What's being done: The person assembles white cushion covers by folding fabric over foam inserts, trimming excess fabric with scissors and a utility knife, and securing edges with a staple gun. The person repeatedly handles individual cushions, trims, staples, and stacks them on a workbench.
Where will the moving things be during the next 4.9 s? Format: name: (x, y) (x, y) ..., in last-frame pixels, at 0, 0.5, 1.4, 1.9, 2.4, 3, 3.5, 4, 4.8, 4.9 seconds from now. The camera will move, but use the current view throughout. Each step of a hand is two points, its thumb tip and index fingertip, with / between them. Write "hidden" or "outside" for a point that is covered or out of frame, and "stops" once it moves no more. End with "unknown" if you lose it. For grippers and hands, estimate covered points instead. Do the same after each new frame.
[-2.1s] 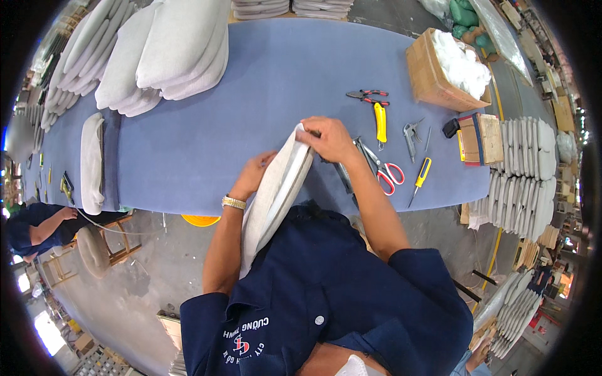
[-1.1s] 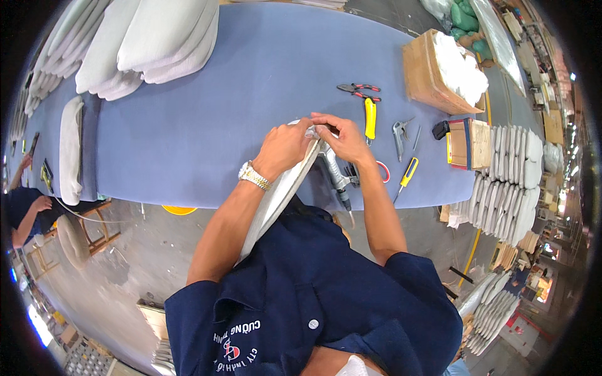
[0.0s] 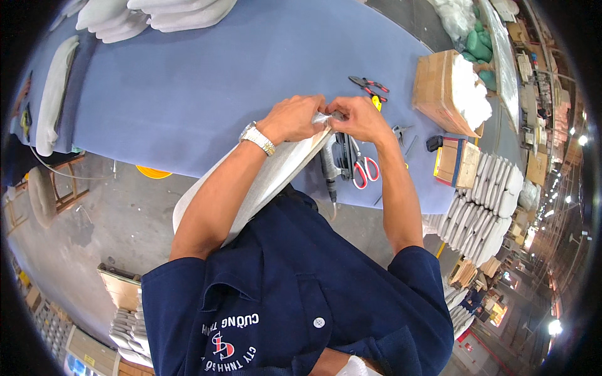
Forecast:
white fabric-covered cushion: (261, 179) (260, 180) (228, 149) (234, 118) (189, 125) (171, 146) (167, 171) (173, 246) (70, 173) (42, 157)
left hand: (323, 125)/(319, 110) (318, 123)/(319, 110) (132, 199)/(164, 181) (127, 131)/(155, 132) (141, 159)/(159, 153) (120, 176)/(140, 175) (120, 166)/(135, 165) (133, 213)/(148, 211) (48, 209)/(56, 192) (35, 195)/(41, 175)
right hand: (330, 121)/(329, 111) (332, 121)/(331, 112) (314, 81)/(321, 79) (338, 100)/(337, 94) (275, 80)/(271, 57) (255, 115)/(255, 111) (229, 181)/(237, 173) (244, 283)/(247, 273) (125, 189)/(133, 169) (96, 179)/(103, 158)

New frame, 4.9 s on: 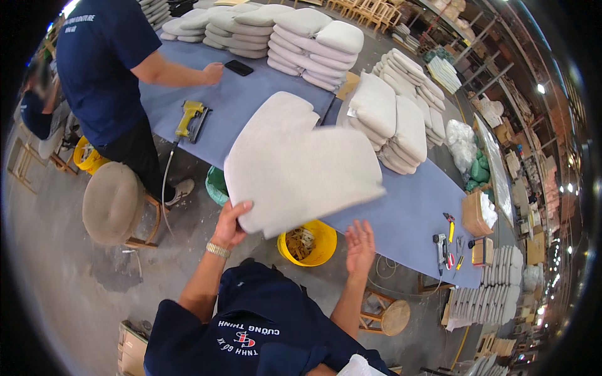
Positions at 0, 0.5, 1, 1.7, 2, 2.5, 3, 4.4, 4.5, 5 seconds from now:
white fabric-covered cushion: (306, 180) (271, 131) (275, 128) stops
white fabric-covered cushion: (410, 129) (410, 129) (410, 129) (410, 129) (410, 129) (410, 129) (410, 129) (458, 202) (465, 208) (463, 209)
silver pneumatic staple gun: (440, 250) (440, 250) (440, 250) (440, 250) (440, 250) (440, 250) (440, 250) (455, 236) (469, 234) (469, 234)
left hand: (247, 204)/(252, 191) (260, 168)/(254, 159) (262, 163)/(261, 158) (308, 228)/(307, 225) (360, 245)/(359, 243) (397, 225)/(394, 222) (387, 149)/(399, 136) (461, 175)/(458, 165) (474, 189)/(476, 177) (487, 216)/(488, 198)
right hand: (360, 234)/(362, 223) (320, 277)/(319, 271) (298, 275)/(297, 269) (355, 302)/(353, 298) (418, 298)/(418, 289) (503, 243)/(497, 242) (444, 248)/(449, 241) (436, 242)/(440, 238) (452, 226)/(453, 221) (478, 185)/(468, 177)

